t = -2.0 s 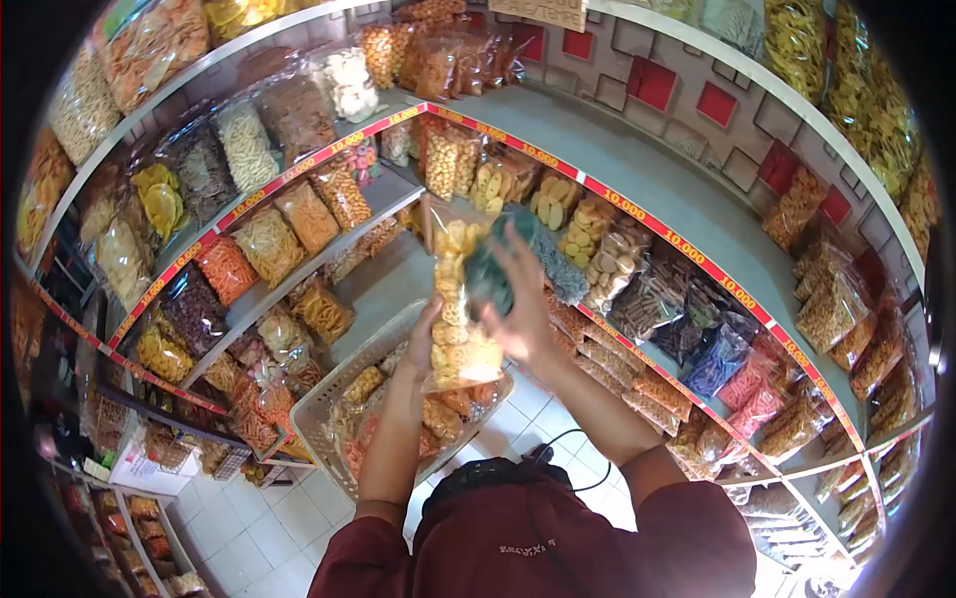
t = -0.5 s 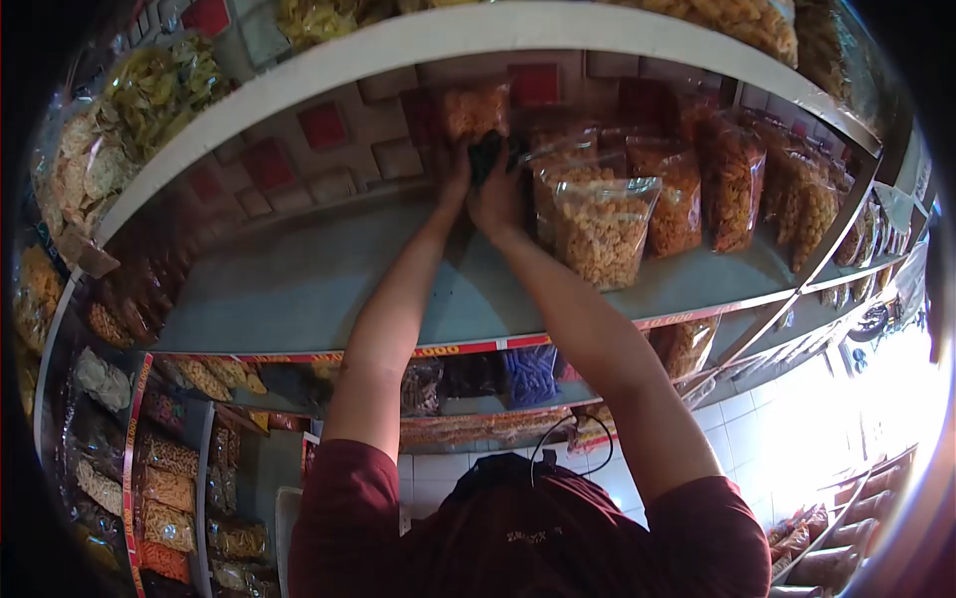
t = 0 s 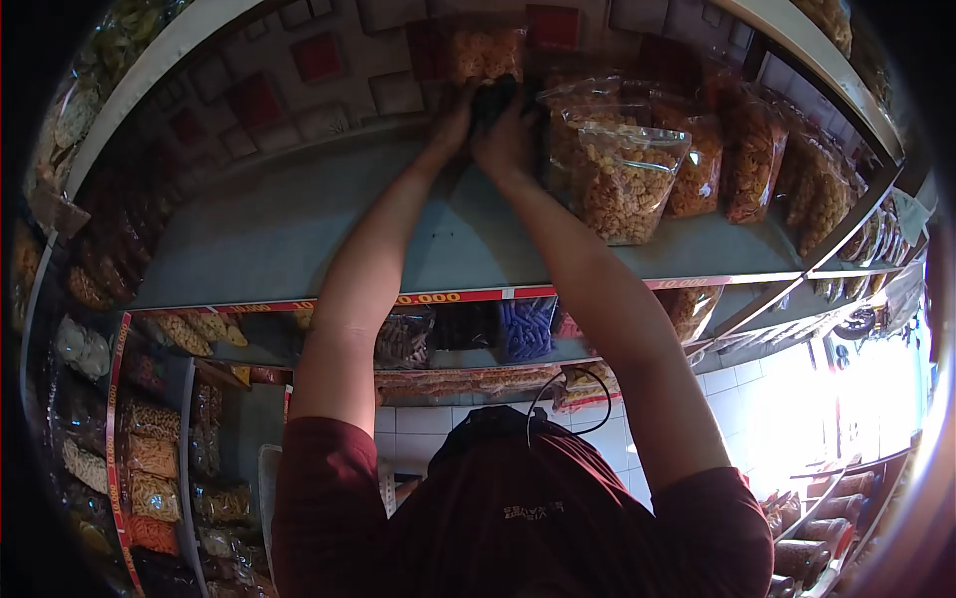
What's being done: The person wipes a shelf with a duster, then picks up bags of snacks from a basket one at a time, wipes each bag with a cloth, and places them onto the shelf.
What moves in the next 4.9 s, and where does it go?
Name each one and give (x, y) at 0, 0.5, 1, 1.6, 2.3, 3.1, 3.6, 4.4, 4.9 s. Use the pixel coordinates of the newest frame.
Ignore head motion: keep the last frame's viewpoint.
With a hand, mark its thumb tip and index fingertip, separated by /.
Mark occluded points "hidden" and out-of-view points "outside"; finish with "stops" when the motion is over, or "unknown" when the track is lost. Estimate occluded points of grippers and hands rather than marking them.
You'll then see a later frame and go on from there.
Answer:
dark green checked cloth: (493, 102) (498, 94) (368, 127) (222, 491) (338, 513) (240, 532) (199, 575) (164, 558) (241, 467)
bag of yellow wheel snacks: (487, 67) (493, 63) (494, 86) stops
bag of yellow wheel snacks: hidden hidden hidden (306, 572) (320, 525) (211, 527) (171, 552) (213, 563) (223, 457)
left hand: (472, 76)/(469, 77) (474, 78)/(475, 77) (334, 118)/(360, 111) (214, 495)/(221, 480) (333, 527)/(339, 526) (241, 532)/(239, 524) (202, 571)/(200, 543) (226, 579)/(211, 533) (226, 496)/(221, 429)
right hand: (482, 121)/(525, 86) (482, 118)/(527, 81) (363, 162)/(378, 90) (231, 504)/(210, 474) (330, 519)/(333, 504) (246, 539)/(226, 514) (233, 587)/(197, 589) outside/(165, 561) (267, 488)/(221, 476)

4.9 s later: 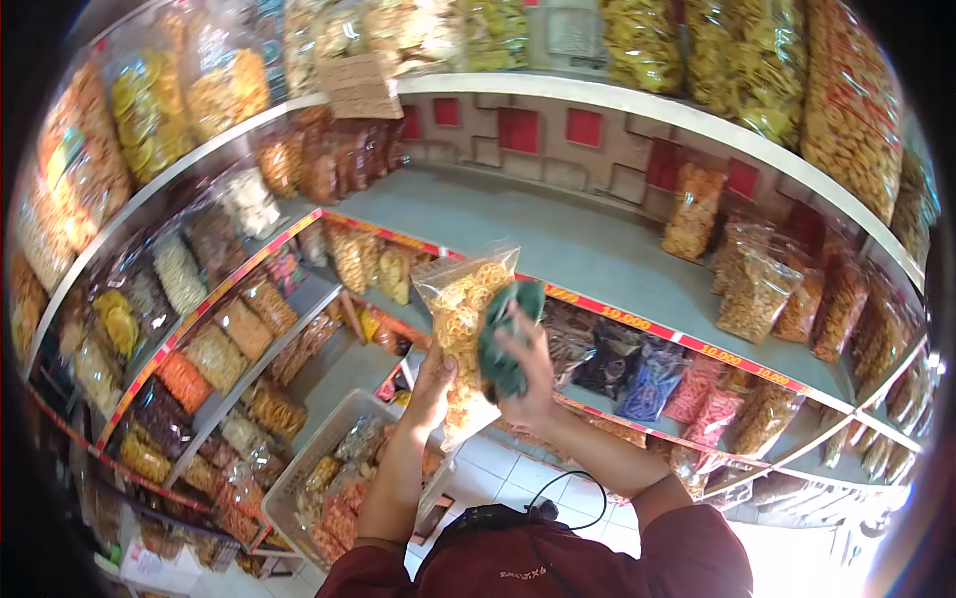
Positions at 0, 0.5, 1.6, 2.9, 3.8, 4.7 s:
dark green checked cloth: (508, 336) (682, 198) (703, 213) (660, 241) (365, 455) (383, 498)
bag of yellow wheel snacks: (469, 332) (642, 196) (694, 200) (696, 219) stops
left hand: (449, 359)/(457, 320) (628, 175)/(627, 171) (679, 215)/(678, 184) (657, 212)/(651, 177) (376, 475)/(375, 474) (374, 493)/(362, 497)
right hand: (500, 367)/(496, 330) (665, 204)/(694, 184) (694, 233)/(724, 202) (646, 262)/(682, 215) (355, 443)/(358, 443) (370, 487)/(382, 497)

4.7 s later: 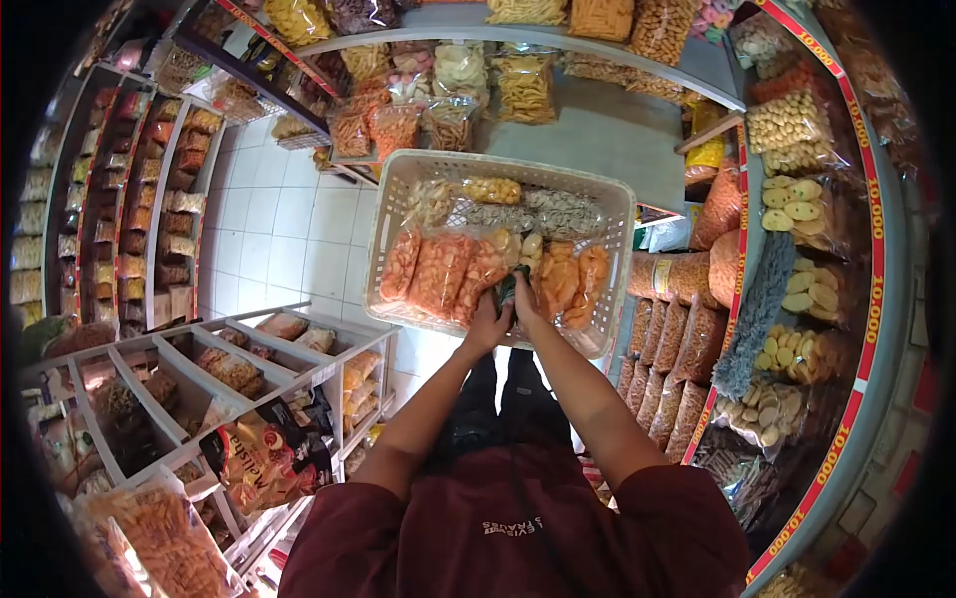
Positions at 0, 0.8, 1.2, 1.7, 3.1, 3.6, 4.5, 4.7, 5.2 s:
dark green checked cloth: (508, 289) (537, 291) (562, 311) (591, 309) hidden hidden hidden outside outside
bag of yellow wheel snacks: (511, 256) (522, 261) (544, 275) (562, 268) (804, 504) (798, 552) outside outside outside
left hand: (511, 303)/(495, 281) (519, 291)/(525, 299) (522, 295)/(516, 292) (535, 268)/(537, 262) (813, 537)/(844, 486) (797, 587)/(835, 534) outside unknown
right hand: (513, 271)/(508, 282) (517, 282)/(532, 285) (548, 295)/(561, 293) (574, 291)/(587, 285) unknown

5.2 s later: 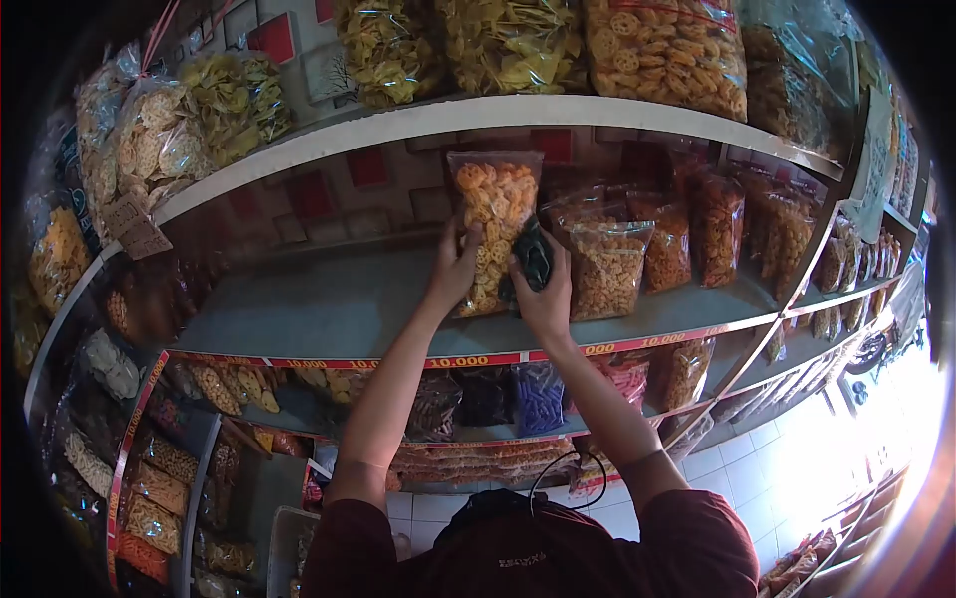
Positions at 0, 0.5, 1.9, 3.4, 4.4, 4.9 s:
dark green checked cloth: (530, 257) (533, 254) (535, 293) (342, 581) outside (296, 588)
bag of red-and-white crackers: outside outside outside outside outside (283, 595)
left hand: (478, 225)/(471, 210) (490, 240)/(480, 224) (486, 300)/(456, 262) (340, 593)/(337, 588) outside outside/(295, 584)
right hand: (515, 261)/(544, 230) (530, 265)/(544, 226) (526, 291)/(549, 254) (334, 579)/(336, 579) outside (283, 573)/(285, 585)

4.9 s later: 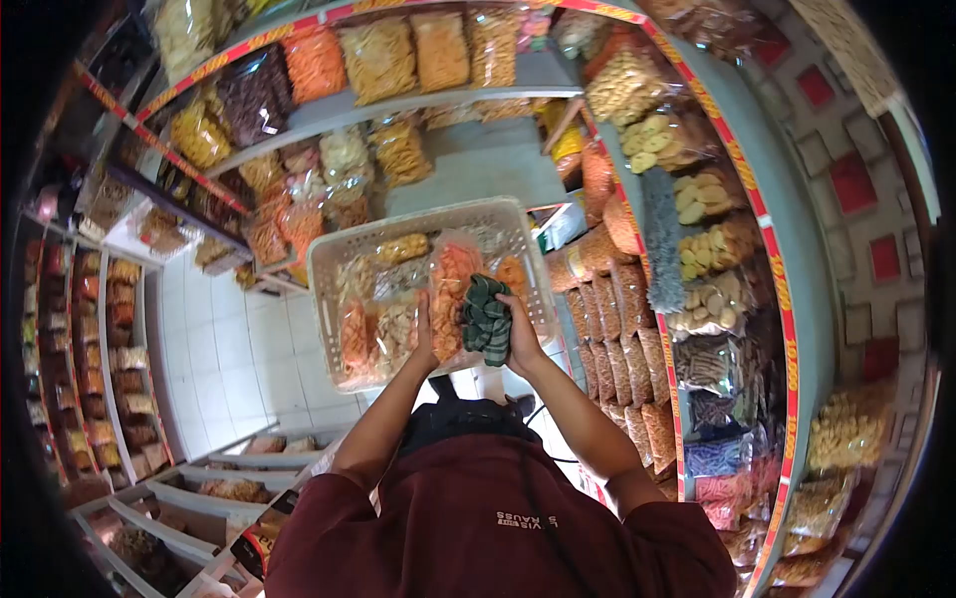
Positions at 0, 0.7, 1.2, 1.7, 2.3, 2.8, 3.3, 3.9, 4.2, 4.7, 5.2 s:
dark green checked cloth: (485, 317) (654, 377) (784, 388) (798, 420) (790, 464) (750, 462) (808, 440) (807, 457) (754, 468) (766, 469) (786, 475)
bag of red-and-white crackers: (454, 296) (714, 349) (789, 434) (789, 433) hidden hidden hidden (798, 458) (816, 456) (821, 460) (822, 476)
left hand: (422, 291)/(462, 286) (662, 322)/(685, 311) (754, 355)/(779, 360) (757, 362)/(779, 369) unknown
right hand: (501, 294)/(476, 296) (610, 415)/(634, 380) (767, 394)/(794, 380) (768, 437)/(797, 424) (761, 482)/(781, 467) (716, 477)/(739, 464) (784, 448)/(809, 432) (791, 461)/(812, 456) (724, 480)/(750, 471) (740, 476)/(767, 476) (767, 482)/(790, 480)

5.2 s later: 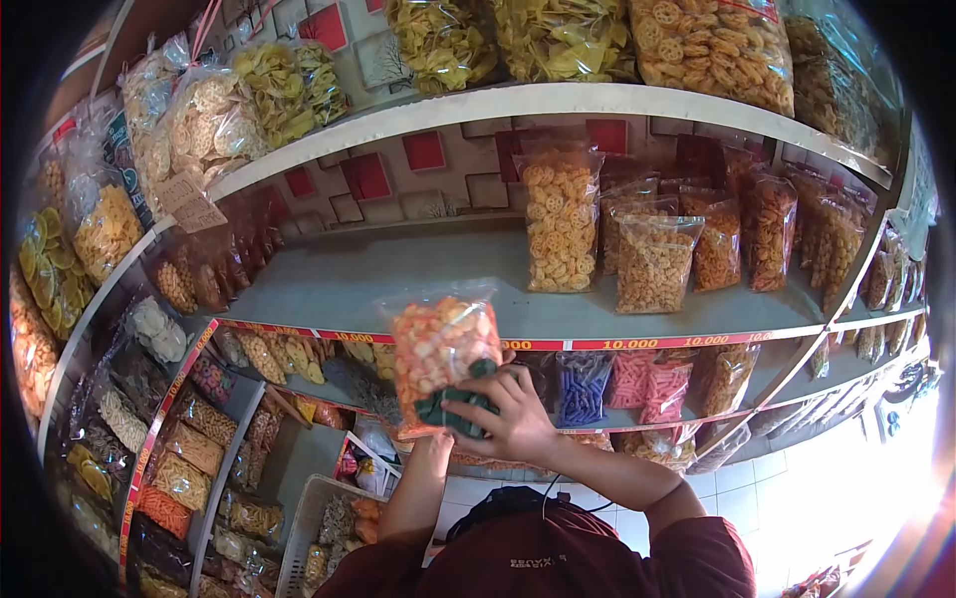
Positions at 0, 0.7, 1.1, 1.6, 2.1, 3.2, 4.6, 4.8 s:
dark green checked cloth: (456, 401) (499, 368) (507, 338) (501, 331) (491, 326) (481, 266) (336, 322) (303, 423)
bag of red-and-white crackers: (445, 359) (461, 283) (463, 271) (446, 234) (469, 194) (504, 188) (464, 212) (464, 212)
left hand: (423, 351)/(466, 327) (424, 290)/(456, 263) (402, 256)/(442, 255) (439, 232)/(426, 217) (466, 189)/(455, 177) (497, 194)/(498, 188) (362, 354)/(329, 328) (323, 450)/(303, 436)
right hand: (461, 425)/(456, 399) (505, 349)/(515, 278) (505, 332)/(497, 266) (494, 305)/(501, 255) (473, 309)/(489, 277) (467, 240)/(490, 224) (335, 334)/(325, 306) (305, 438)/(293, 412)

